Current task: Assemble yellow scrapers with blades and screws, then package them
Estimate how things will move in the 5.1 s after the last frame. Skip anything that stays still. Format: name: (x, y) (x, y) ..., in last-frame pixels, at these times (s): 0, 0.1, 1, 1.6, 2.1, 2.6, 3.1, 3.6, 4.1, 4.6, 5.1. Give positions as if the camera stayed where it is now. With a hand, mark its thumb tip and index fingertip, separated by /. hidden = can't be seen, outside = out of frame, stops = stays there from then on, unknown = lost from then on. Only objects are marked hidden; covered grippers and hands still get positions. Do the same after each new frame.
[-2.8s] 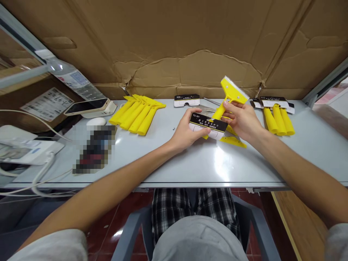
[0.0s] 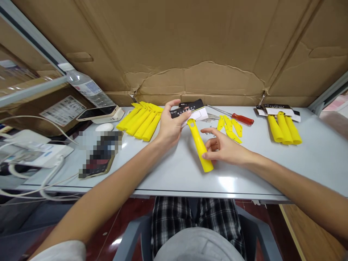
yellow scraper with fitted blade: (196, 138) (196, 139) (202, 158) (199, 159) (199, 159) (194, 159) (206, 160) (277, 142) (299, 123) (292, 127) (292, 126)
black and white packaging card: (190, 112) (190, 113) (199, 135) (199, 133) (199, 134) (199, 134) (199, 136) (266, 121) (293, 102) (285, 110) (292, 111)
left hand: (193, 112)/(179, 100) (194, 113)/(182, 104) (196, 130)/(197, 131) (191, 141)/(195, 136) (192, 165)/(192, 149) (186, 163)/(190, 149) (185, 161)/(189, 149) (185, 160)/(189, 149) stops
right hand: (199, 157)/(199, 134) (198, 158)/(200, 132) (204, 159)/(199, 149) (207, 160)/(206, 150) (207, 170)/(207, 150) (189, 148)/(200, 145) (203, 152)/(202, 145) (271, 137)/(267, 129) (294, 111)/(295, 107) (285, 115)/(291, 113) (257, 108)/(260, 106)

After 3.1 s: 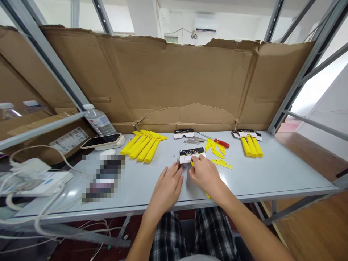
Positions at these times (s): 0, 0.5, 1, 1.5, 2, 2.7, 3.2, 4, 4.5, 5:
yellow scraper with fitted blade: (198, 173) (245, 155) (259, 141) (257, 144) (256, 144) stops
black and white packaging card: (192, 155) (238, 141) (253, 127) (251, 133) (254, 133) stops
yellow scraper handle: (153, 149) (153, 149) (153, 149) (153, 149) (153, 149) (152, 150) (160, 149) (161, 148) (177, 148) (183, 153)
left hand: (181, 176)/(184, 167) (181, 176)/(183, 167) (182, 177)/(182, 167) (183, 177)/(183, 167) (183, 175)/(184, 168) (158, 143)/(154, 143) (163, 149)/(161, 142) (165, 146)/(164, 141) (184, 148)/(183, 145) (188, 142)/(187, 152)
right hand: (196, 166)/(194, 163) (241, 152)/(239, 147) (254, 134)/(255, 131) (251, 136)/(256, 135) (231, 132)/(234, 131) (218, 138)/(220, 140) stops

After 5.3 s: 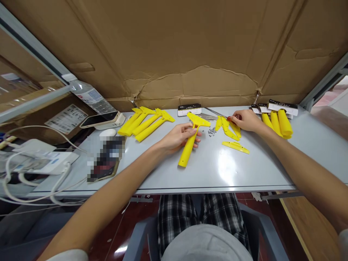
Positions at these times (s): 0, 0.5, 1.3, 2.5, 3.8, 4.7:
yellow scraper handle: (190, 141) (191, 141) (198, 150) (196, 151) (199, 155) (203, 160)
metal scraper blade: hidden hidden hidden (215, 115) (205, 128) (205, 131)
left hand: (199, 129)/(198, 130) (198, 130)/(197, 122) (204, 140)/(202, 127) (201, 132)/(199, 128) (207, 138)/(204, 132) (209, 143)/(205, 133)
right hand: (231, 118)/(233, 120) (232, 118)/(233, 121) (222, 118)/(221, 113) (225, 119)/(222, 121) (217, 131)/(214, 132) (215, 135)/(213, 137)

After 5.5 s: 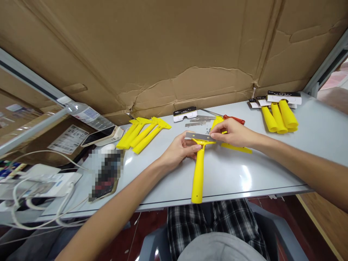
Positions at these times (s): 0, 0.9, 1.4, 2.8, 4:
yellow scraper handle: (199, 167) (200, 168) (200, 168) (205, 171) (209, 165)
left hand: (205, 148)/(200, 138) (205, 148)/(199, 138) (205, 147)/(199, 138) (198, 139)/(190, 130) (195, 135)/(186, 133)
right hand: (210, 136)/(211, 139) (211, 138)/(211, 139) (211, 138)/(210, 139) (209, 139)/(206, 133) (211, 134)/(208, 130)

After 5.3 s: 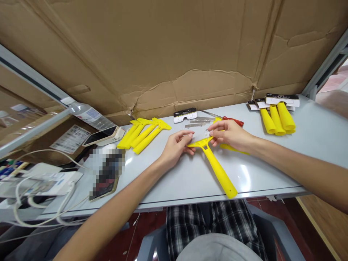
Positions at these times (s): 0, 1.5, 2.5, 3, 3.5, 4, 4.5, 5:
yellow scraper handle: (215, 164) (215, 162) (219, 142) (220, 140) (222, 137) (223, 139) (223, 143) (223, 145)
metal scraper blade: (199, 135) (199, 133) (211, 116) (213, 114) (214, 112) (214, 114) (213, 117) (212, 120)
yellow blade cover plate: (228, 148) (228, 148) (228, 148) (237, 148) (216, 149) (211, 149) (205, 148) (197, 142)
left hand: (196, 135)/(194, 134) (193, 139)/(187, 132) (194, 140)/(191, 137) (215, 151)/(216, 152) (209, 150)/(206, 151) (205, 150)/(209, 148) (199, 148)/(199, 146) (193, 142)/(195, 141)
right hand: (208, 134)/(207, 131) (210, 132)/(210, 127) (223, 116)/(223, 110) (224, 114)/(223, 110) (226, 113)/(226, 108) (226, 115)/(226, 110) (224, 118)/(224, 113) (222, 120)/(223, 115)

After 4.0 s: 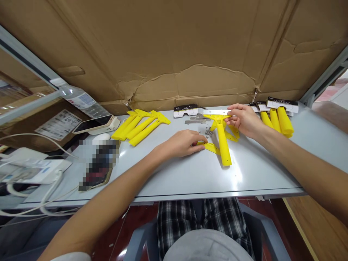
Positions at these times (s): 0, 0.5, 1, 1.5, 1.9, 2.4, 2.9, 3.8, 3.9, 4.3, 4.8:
yellow scraper handle: (222, 138) (222, 142) (222, 144) (222, 144) (220, 147) (221, 148) (220, 147) (220, 149) stops
metal scraper blade: (216, 112) (215, 116) (213, 118) (213, 118) (209, 122) (209, 122) (210, 123) hidden hidden hidden hidden
yellow blade cover plate: (210, 147) (205, 146) (197, 138) (188, 113) (192, 105) (204, 116) (205, 120) (208, 123) (208, 123) (210, 125) (210, 126)
left hand: (204, 148)/(209, 145) (199, 145)/(198, 143) (193, 138)/(195, 137) (183, 112)/(184, 114) (188, 113)/(186, 109) (194, 118)/(193, 116) (194, 123)/(196, 119) (196, 124)/(197, 124) (197, 123)/(197, 124) (198, 126)/(199, 127) (199, 129)/(200, 131)
right hand: (228, 114)/(228, 109) (226, 117)/(226, 112) (224, 119)/(224, 114) (223, 120)/(224, 115) (220, 122)/(221, 118) (219, 123)/(221, 117) (220, 122)/(221, 117) (219, 123)/(221, 117) stops

